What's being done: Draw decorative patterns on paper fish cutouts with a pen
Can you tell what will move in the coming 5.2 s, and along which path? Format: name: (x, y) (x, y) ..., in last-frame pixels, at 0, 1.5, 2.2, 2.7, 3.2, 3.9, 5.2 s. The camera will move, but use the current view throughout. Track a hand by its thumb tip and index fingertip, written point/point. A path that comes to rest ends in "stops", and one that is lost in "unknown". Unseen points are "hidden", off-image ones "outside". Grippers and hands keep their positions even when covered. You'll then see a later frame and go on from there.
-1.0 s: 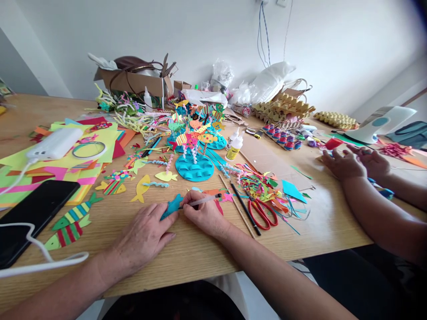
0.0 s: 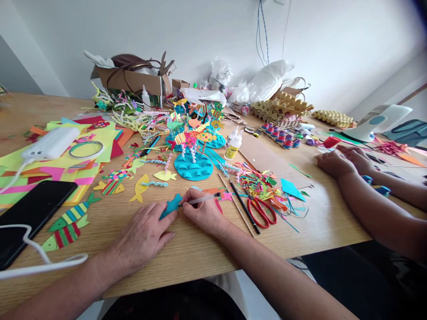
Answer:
left hand: (167, 227)/(178, 213) (166, 226)/(177, 216) (167, 226)/(177, 216) (167, 226)/(176, 216) (166, 227)/(176, 217) (166, 227)/(177, 217) (153, 232)/(164, 220)
right hand: (185, 205)/(184, 207) (186, 210)/(184, 209) (184, 209)/(183, 209) (185, 207)/(184, 208) (186, 206)/(184, 207) (185, 205)/(183, 207) (182, 201)/(178, 199)

